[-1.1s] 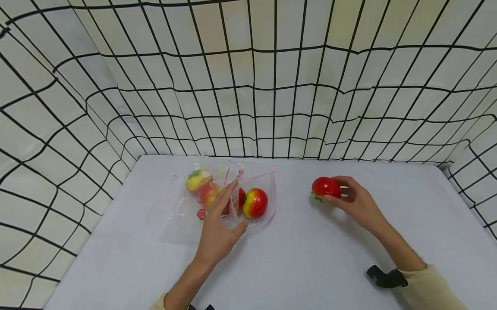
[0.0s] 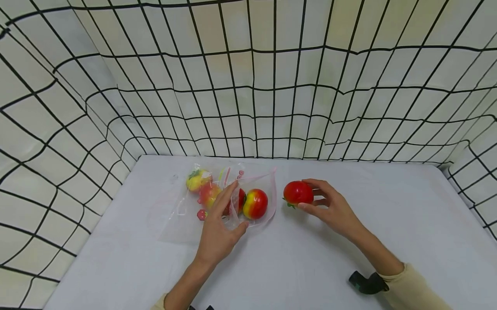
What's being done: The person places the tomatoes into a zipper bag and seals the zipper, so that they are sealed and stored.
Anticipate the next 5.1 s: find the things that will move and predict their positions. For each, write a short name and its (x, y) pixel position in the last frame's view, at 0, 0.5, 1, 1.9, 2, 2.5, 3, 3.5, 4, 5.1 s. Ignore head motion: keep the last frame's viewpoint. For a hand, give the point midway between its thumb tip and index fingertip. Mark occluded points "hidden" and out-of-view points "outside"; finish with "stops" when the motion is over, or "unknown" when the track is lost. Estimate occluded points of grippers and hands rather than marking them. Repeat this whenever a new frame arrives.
red tomato: (298, 194) (287, 195) (277, 197) (271, 196) (269, 196) (263, 190) (257, 183) (251, 179) stops
right hand: (292, 194) (281, 195) (272, 198) (264, 196) (263, 196) (258, 191) (255, 187) (252, 188) (260, 184) (265, 183)

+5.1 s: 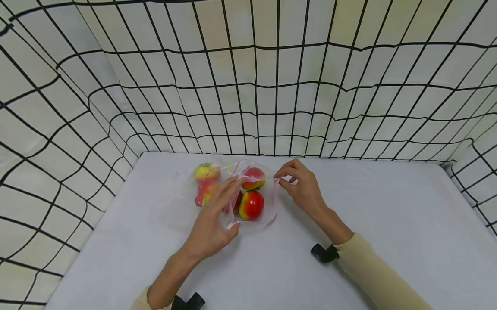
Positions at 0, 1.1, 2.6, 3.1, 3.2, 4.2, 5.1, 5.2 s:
red tomato: (252, 178) (260, 178) (263, 178) (266, 178) stops
clear zipper bag with tomatoes: (223, 193) (233, 188) (241, 186) (243, 187) stops
left hand: (234, 203) (221, 202) (215, 201) (215, 201) (215, 202) (214, 200) (223, 206) (222, 205)
right hand: (267, 180) (277, 183) (291, 188) (295, 191) (295, 191) (280, 194) stops

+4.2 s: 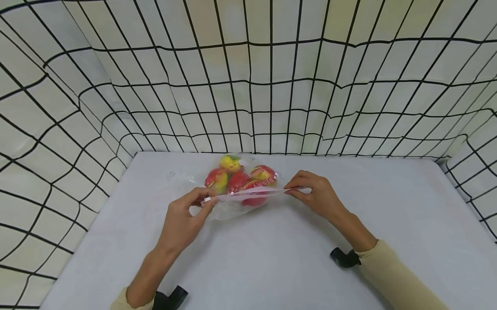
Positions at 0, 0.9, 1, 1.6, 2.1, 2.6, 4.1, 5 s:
left hand: (209, 200) (218, 206) (217, 204) (216, 203) (215, 202) (211, 200) (215, 201) (215, 203)
right hand: (276, 192) (279, 193) (279, 192) (266, 195) (261, 192) (260, 188) (226, 201) (224, 202)

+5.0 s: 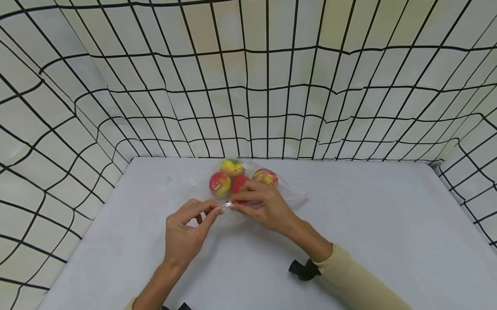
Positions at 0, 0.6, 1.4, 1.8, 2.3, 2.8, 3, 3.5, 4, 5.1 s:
right hand: (222, 207) (227, 206) (231, 205) (233, 205) (236, 205) (234, 207) (233, 208) (231, 209) (234, 208) (239, 206)

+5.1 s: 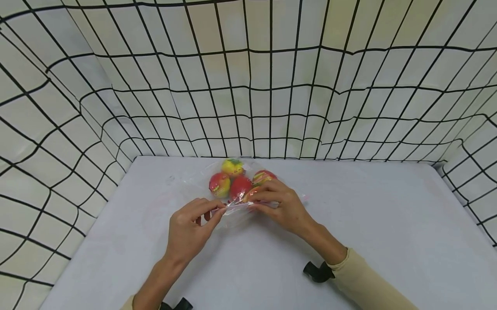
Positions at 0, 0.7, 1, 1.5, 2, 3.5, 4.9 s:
left hand: (217, 209) (215, 209) (214, 209) (212, 209) (212, 210) (209, 210) (206, 210)
right hand: (241, 205) (244, 204) (246, 204) (248, 205) (252, 204) (260, 201) (268, 200)

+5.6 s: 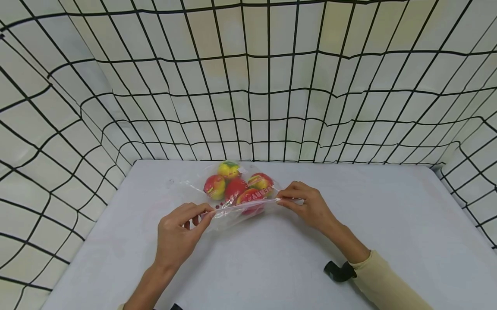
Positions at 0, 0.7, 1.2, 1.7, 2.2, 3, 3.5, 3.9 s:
right hand: (269, 202) (272, 201) (274, 200) (278, 198) (280, 198) (286, 195) (287, 194) (289, 192)

